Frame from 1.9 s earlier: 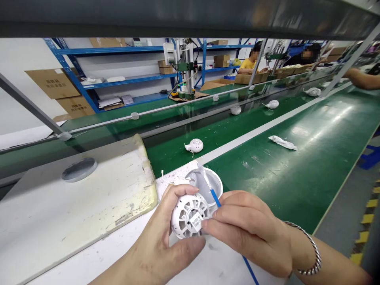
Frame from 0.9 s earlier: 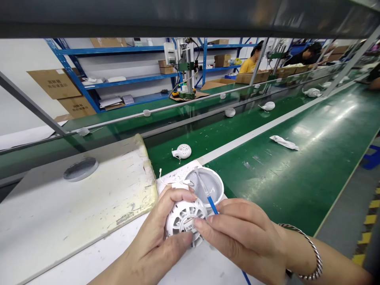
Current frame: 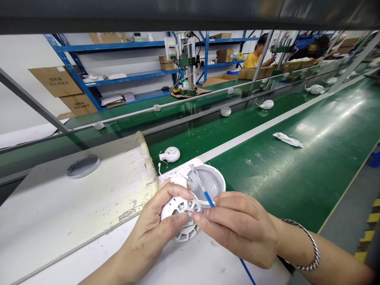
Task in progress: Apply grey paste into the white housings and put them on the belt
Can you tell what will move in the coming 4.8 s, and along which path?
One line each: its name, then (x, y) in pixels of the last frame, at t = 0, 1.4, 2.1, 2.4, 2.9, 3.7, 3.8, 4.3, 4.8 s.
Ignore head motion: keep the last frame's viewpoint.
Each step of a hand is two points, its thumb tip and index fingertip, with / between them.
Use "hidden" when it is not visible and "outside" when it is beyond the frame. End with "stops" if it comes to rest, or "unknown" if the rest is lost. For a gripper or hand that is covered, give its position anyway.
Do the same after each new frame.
blue-handled brush: (216, 212) (235, 159) (225, 165) (225, 156) (221, 156) (226, 150) (226, 150) (213, 161) (214, 168)
round white housing: (172, 154) (172, 154) (159, 147) (137, 146) (153, 160) (161, 170) (159, 170) (162, 178) (157, 189)
left hand: (187, 209)/(188, 202) (125, 145)/(115, 150) (157, 142)/(157, 142) (127, 145)/(135, 141) (165, 176)/(152, 149) (161, 164)/(161, 153) (162, 167)/(161, 154) (181, 191)/(168, 162) (154, 165)/(166, 173)
right hand: (225, 230)/(196, 219) (217, 164)/(216, 165) (212, 167)/(210, 169) (214, 157)/(216, 158) (219, 151)/(220, 153) (229, 144)/(232, 150) (227, 143)/(231, 148) (210, 155)/(214, 159) (204, 167)/(212, 170)

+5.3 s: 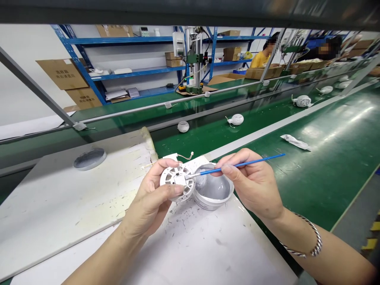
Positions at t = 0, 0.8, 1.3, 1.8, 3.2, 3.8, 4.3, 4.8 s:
blue-handled brush: (234, 166) (215, 193) (225, 188) (259, 161) (236, 167) (231, 159) (228, 158) (228, 146)
round white housing: (177, 182) (182, 194) (146, 176) hidden hidden hidden hidden hidden
round white housing: (183, 127) (183, 127) (183, 127) (183, 127) (139, 140) (164, 152) (173, 162) (168, 172)
left hand: (185, 185)/(176, 167) (192, 199)/(183, 183) (150, 175)/(141, 169) unknown
right hand: (222, 165)/(228, 168) (214, 201)/(198, 203) (221, 189)/(207, 187) (239, 159)/(239, 153) (225, 168)/(227, 169) (233, 152)/(234, 158) (232, 152)/(234, 157) (231, 140)/(234, 145)

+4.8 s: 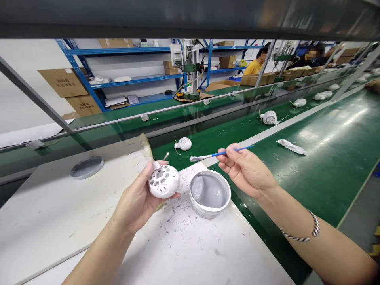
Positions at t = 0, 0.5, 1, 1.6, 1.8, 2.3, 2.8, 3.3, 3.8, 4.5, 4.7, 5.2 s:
blue-handled brush: (223, 154) (215, 170) (228, 172) (208, 199) (207, 200) (208, 206) (206, 206) (236, 184) (238, 160) (236, 171) (235, 174) (226, 162)
round white housing: (164, 181) (171, 194) (173, 191) (180, 201) (182, 205) (177, 207) (178, 205) (113, 174) hidden hidden hidden hidden
round white housing: (185, 143) (185, 143) (185, 143) (185, 143) (185, 143) (185, 143) (185, 143) (185, 143) (185, 143) (160, 141) (152, 146) (158, 158)
left hand: (154, 165)/(167, 164) (168, 175)/(177, 173) (175, 190)/(175, 173) (187, 203)/(184, 184) (188, 203)/(185, 186) (183, 199)/(181, 191) (185, 197)/(182, 188) (125, 172)/(121, 168) (123, 154)/(121, 153) (159, 138)/(157, 135) (145, 143)/(146, 139) (164, 165)/(149, 148)
right hand: (225, 148)/(229, 153) (206, 169)/(212, 170) (219, 171)/(225, 172) (209, 207)/(193, 206) (212, 208)/(193, 204) (211, 212)/(192, 214) (208, 217)/(190, 213) (225, 178)/(213, 171) (226, 160)/(226, 152) (224, 174)/(219, 174) (224, 176)/(217, 177) (221, 160)/(223, 162)

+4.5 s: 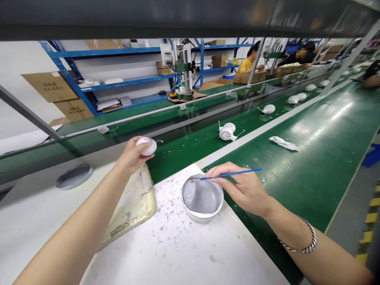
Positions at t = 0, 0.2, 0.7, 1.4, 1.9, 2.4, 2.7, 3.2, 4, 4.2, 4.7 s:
blue-handled brush: (227, 174) (226, 178) (217, 165) (216, 161) (214, 166) (223, 179) (235, 173) (223, 213) (207, 207) (241, 186) (234, 166)
round white housing: (147, 146) (132, 156) (132, 172) (153, 189) (164, 202) (169, 201) (166, 200) (173, 205) (172, 209) (103, 184) hidden
left hand: (150, 142)/(148, 138) (133, 148)/(134, 145) (152, 172)/(136, 154) (167, 184)/(160, 168) (161, 176)/(172, 180) (176, 192)/(174, 181) (176, 193)/(171, 181) (183, 207)/(174, 189) (179, 209)/(167, 193) (123, 181)/(109, 174) (127, 169)/(130, 161)
right hand: (215, 177)/(209, 178) (214, 180)/(207, 181) (212, 163)/(215, 165) (216, 156)/(220, 159) (217, 159)/(221, 163) (213, 180)/(219, 179) (227, 174)/(231, 172) (217, 212)/(197, 224) (208, 208)/(192, 213) (225, 179)/(217, 175) (218, 171)/(215, 169)

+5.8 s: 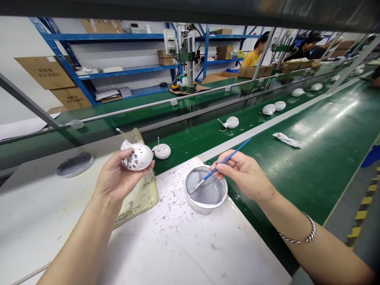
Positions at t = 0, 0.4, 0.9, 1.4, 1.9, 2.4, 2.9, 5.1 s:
blue-handled brush: (221, 165) (221, 155) (222, 156) (220, 157) (224, 155) (216, 171) (230, 176) (231, 168)
round white housing: (137, 157) (145, 163) (150, 166) (154, 179) (160, 184) (170, 195) (170, 197) hidden
round white housing: (162, 151) (162, 151) (162, 151) (162, 151) (162, 151) (162, 151) (162, 151) (139, 143)
left hand: (133, 148)/(134, 146) (138, 150)/(146, 148) (157, 164)/(146, 146) (148, 158)/(156, 158) (153, 167)/(163, 161) (169, 178)/(170, 165) (175, 197)/(171, 163) (152, 144)/(143, 133)
right hand: (215, 163)/(218, 163) (223, 147)/(225, 153) (222, 151)/(226, 152) (221, 151)/(225, 154) (227, 149)/(232, 153) (215, 168)/(222, 168) (218, 176)/(227, 176) (217, 173)/(214, 176)

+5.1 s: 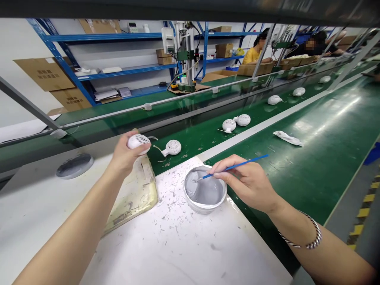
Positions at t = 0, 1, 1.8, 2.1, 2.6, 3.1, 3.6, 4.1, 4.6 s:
blue-handled brush: (230, 168) (224, 152) (223, 175) (227, 174) (225, 213) (240, 205) (209, 207) (227, 194) (243, 158)
round white housing: (138, 143) (166, 178) (171, 193) (171, 191) (175, 199) (173, 194) (177, 205) (140, 179) hidden
left hand: (151, 145)/(142, 133) (174, 183)/(168, 159) (171, 178)/(174, 174) (178, 187)/(172, 173) (181, 198)/(176, 180) (178, 196)/(171, 178) (184, 209)/(178, 186) (144, 181)/(139, 169) unknown
right hand: (216, 173)/(213, 176) (225, 147)/(228, 150) (216, 174)/(222, 173) (216, 174)/(223, 175) (219, 206)/(204, 218) (221, 200)/(210, 211) (211, 215)/(190, 222) (216, 186)/(203, 188) (224, 162)/(221, 158)

